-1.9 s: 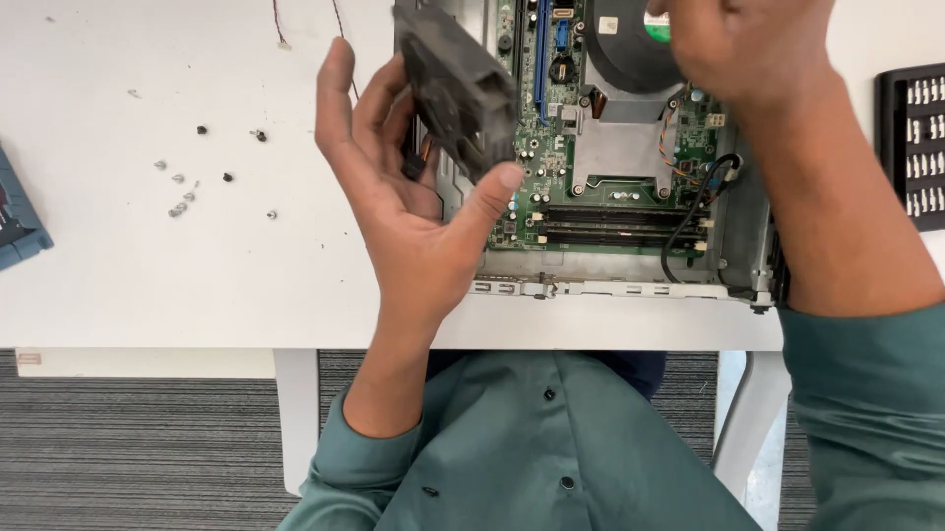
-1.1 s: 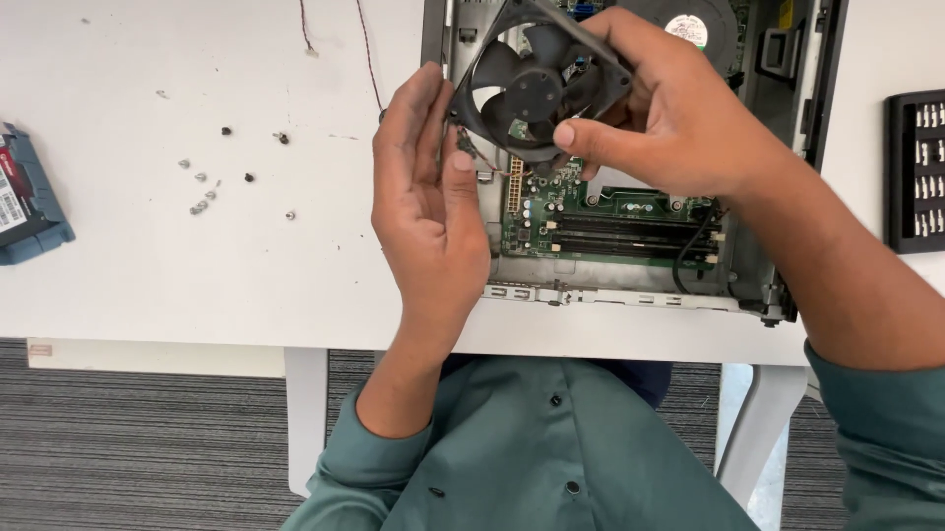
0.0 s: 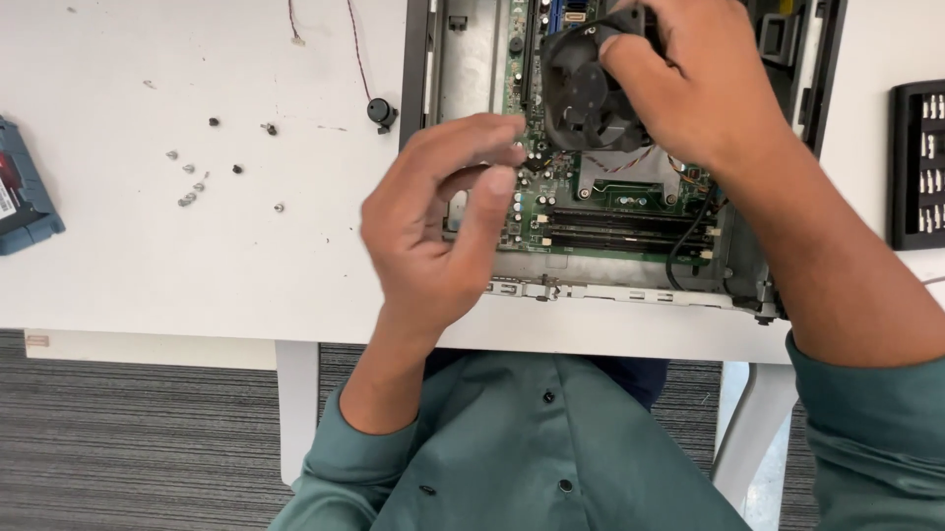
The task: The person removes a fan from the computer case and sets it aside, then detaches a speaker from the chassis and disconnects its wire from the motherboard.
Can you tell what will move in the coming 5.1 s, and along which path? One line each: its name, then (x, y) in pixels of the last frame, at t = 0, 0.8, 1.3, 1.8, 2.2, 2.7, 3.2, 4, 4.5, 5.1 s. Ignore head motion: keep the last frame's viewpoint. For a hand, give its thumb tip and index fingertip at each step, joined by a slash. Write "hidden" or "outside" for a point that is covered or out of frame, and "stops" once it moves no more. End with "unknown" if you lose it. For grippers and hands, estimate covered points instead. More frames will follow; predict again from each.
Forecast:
black square cooling fan: (594, 89) (620, 63) (736, 63) (882, 63) outside outside outside (896, 163) (888, 172) (795, 160)
open desktop computer case: (613, 118) (613, 118) (613, 118) (613, 118) (613, 118) (613, 118) (630, 95) (584, 119) (602, 120) (602, 120)
left hand: (510, 176)/(503, 132) (555, 305)/(433, 305) (528, 324)/(451, 297) (526, 306)/(487, 291) (532, 309)/(492, 292) (536, 308)/(493, 293) (538, 299)/(522, 272) (582, 283)/(594, 278) (559, 157)/(561, 114) (434, 110)/(433, 89)
right hand: (624, 49)/(623, 30) (688, 14)/(695, 44) unknown

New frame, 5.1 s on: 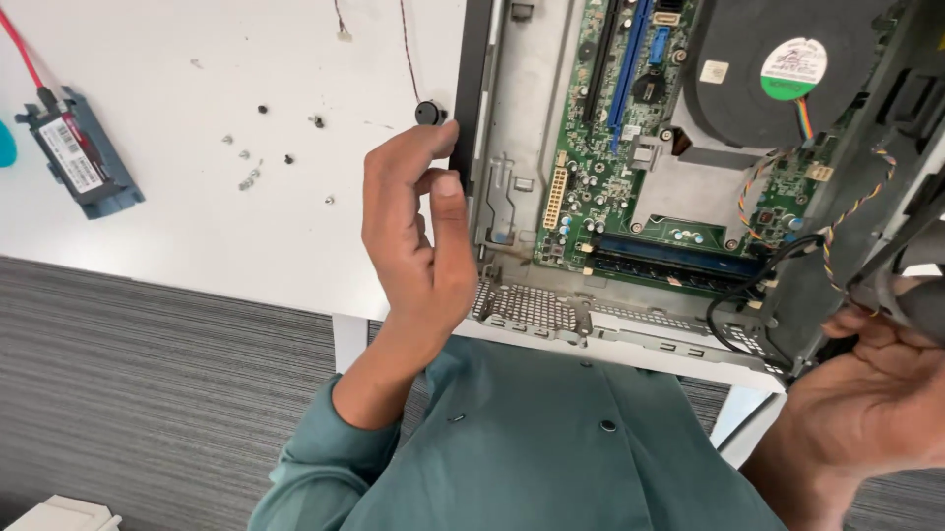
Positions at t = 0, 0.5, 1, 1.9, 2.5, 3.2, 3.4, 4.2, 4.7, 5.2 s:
black square cooling fan: (912, 265) (882, 267) (862, 274) (627, 254) (612, 265) (614, 277) (615, 273) (576, 264) (586, 272) (599, 251)
open desktop computer case: (676, 155) (676, 155) (647, 158) (668, 191) (660, 203) stops
left hand: (446, 176)/(448, 141) (491, 280)/(514, 265) (465, 297)/(497, 278) (430, 324)/(457, 322) (457, 360)/(473, 338) (476, 349)/(470, 367) (479, 347)/(474, 365) (496, 350)/(467, 341) (454, 309)/(424, 294) (480, 286)/(466, 268)
right hand: (852, 280)/(892, 231) (698, 236)/(719, 212) (753, 276)/(798, 230) (647, 290)/(677, 239) (633, 309)/(668, 250) (631, 320)/(673, 254) (629, 317)/(671, 255) (586, 305)/(607, 258) (583, 309)/(583, 252) (615, 315)/(601, 222)

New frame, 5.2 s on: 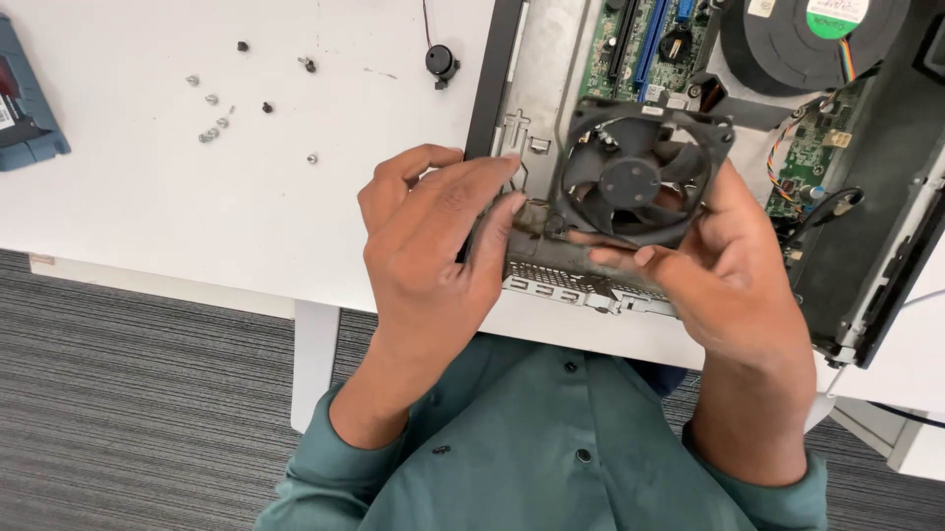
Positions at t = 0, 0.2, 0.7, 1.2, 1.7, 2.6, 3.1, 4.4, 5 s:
black square cooling fan: (635, 177) (668, 165) (656, 186) (504, 309) (526, 320) (679, 196) (679, 186) (764, 243) (750, 258)
left hand: (517, 200)/(512, 167) (540, 219)/(535, 195) (549, 210)/(545, 195) (556, 259)/(528, 212) (552, 238)/(536, 213) (555, 203)/(549, 186) (560, 206)/(547, 199) (672, 285)/(642, 276) (652, 267)/(632, 257)
right hand: (647, 245)/(639, 147) (677, 247)/(671, 140) (663, 284)/(674, 165) (551, 366)/(564, 320) (554, 363)/(593, 294) (683, 248)/(669, 182) (667, 230)/(672, 179) (800, 273)/(721, 237) (748, 289)/(737, 234)

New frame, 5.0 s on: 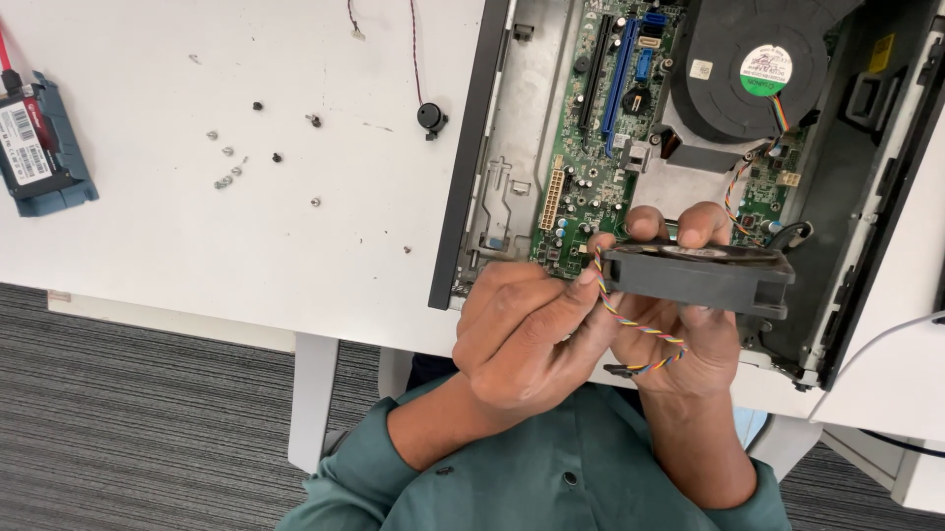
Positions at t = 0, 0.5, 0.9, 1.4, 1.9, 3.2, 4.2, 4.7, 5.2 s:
black square cooling fan: (697, 277) (695, 282) (688, 278) (729, 213) (701, 197) (679, 183) (536, 231) (550, 251) (547, 253)
small black rubber fan mount: hidden hidden hidden (591, 319) (601, 304) (571, 252) hidden hidden hidden
left hand: (613, 286)/(591, 276) (617, 291)/(584, 284) (607, 289)/(580, 279) (608, 321)/(591, 293) (617, 314)/(592, 285) (585, 261)/(555, 241) (349, 298)/(362, 274) (481, 329)/(454, 295) (487, 320)/(461, 280)
right hand: (694, 304)/(687, 258) (639, 276)/(688, 253) (627, 273)/(688, 247) (648, 237)/(682, 212) (643, 227)/(656, 198) (635, 236)/(647, 190) (552, 267)/(593, 257) (551, 292)/(554, 247) (550, 292)/(558, 244)

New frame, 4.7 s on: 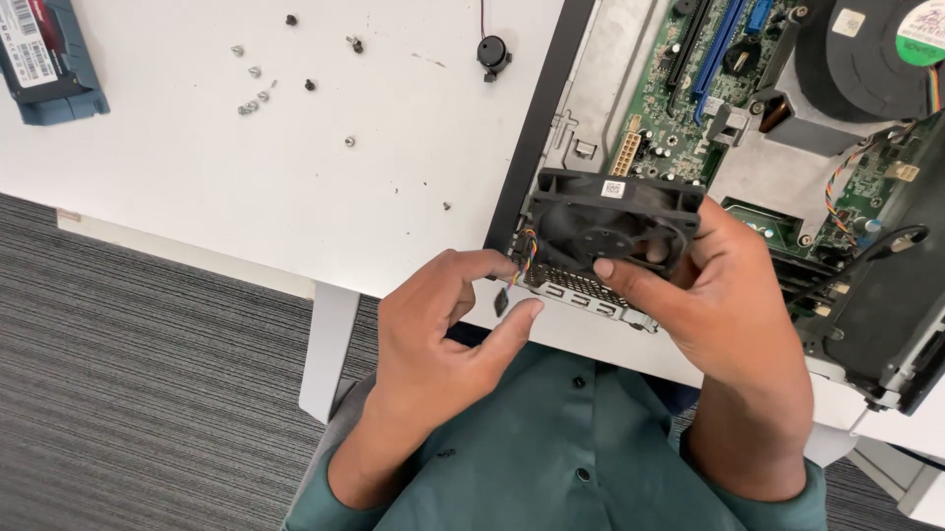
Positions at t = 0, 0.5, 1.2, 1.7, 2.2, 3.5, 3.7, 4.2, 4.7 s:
black square cooling fan: (613, 226) (613, 229) (610, 238) (596, 247) (605, 250) (603, 261) (602, 261) (597, 268) (594, 271)
left hand: (530, 306)/(505, 265) (538, 297)/(514, 250) (563, 239)/(575, 178) (528, 305)/(518, 250) (536, 311)/(529, 268) (544, 302)/(542, 265) (543, 300)/(540, 269) (544, 300)/(535, 264) (540, 300)/(536, 255)
right hand: (607, 272)/(617, 222) (610, 273)/(626, 219) (578, 264)/(618, 185) (596, 277)/(608, 212) (586, 268)/(579, 211) (596, 282)/(571, 226) (598, 282)/(576, 231) (600, 287)/(569, 241) (603, 281)/(574, 244)

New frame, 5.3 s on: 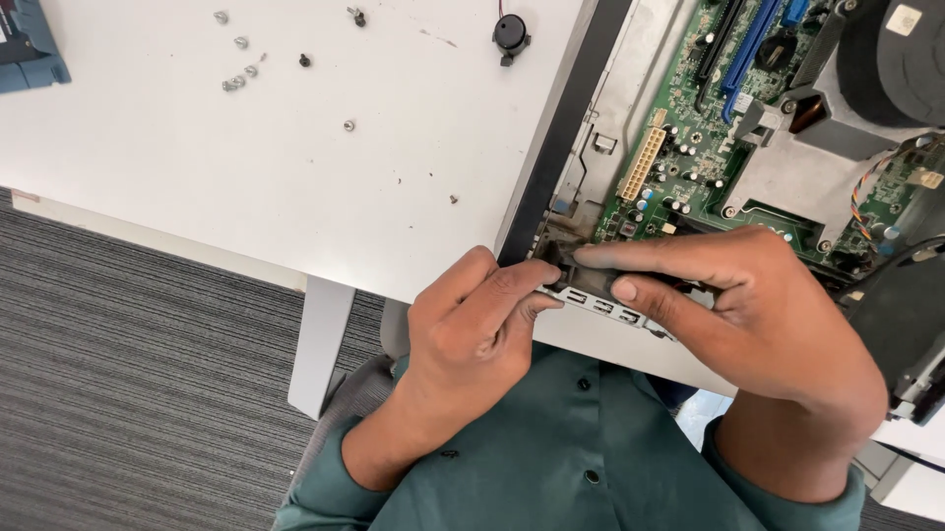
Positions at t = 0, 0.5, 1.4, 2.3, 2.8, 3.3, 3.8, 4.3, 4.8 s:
black square cooling fan: (608, 277) (614, 273) (616, 253) (602, 257) (607, 263) (605, 264) (607, 270) (606, 285) (617, 292)
left hand: (542, 291)/(549, 266) (551, 306)/(552, 255) (565, 314)/(552, 270) (541, 284)/(525, 281) (535, 289)/(527, 295) (540, 294)/(541, 270) (540, 290)/(543, 258) (544, 303)/(544, 228) (549, 305)/(562, 246)
right hand: (618, 294)/(589, 262) (624, 297)/(605, 251) (648, 245)/(637, 213) (613, 261)/(603, 227) (604, 274)/(600, 231) (601, 280)/(596, 230) (596, 287)/(593, 237) (590, 335)/(573, 258) (597, 337)/(583, 261)

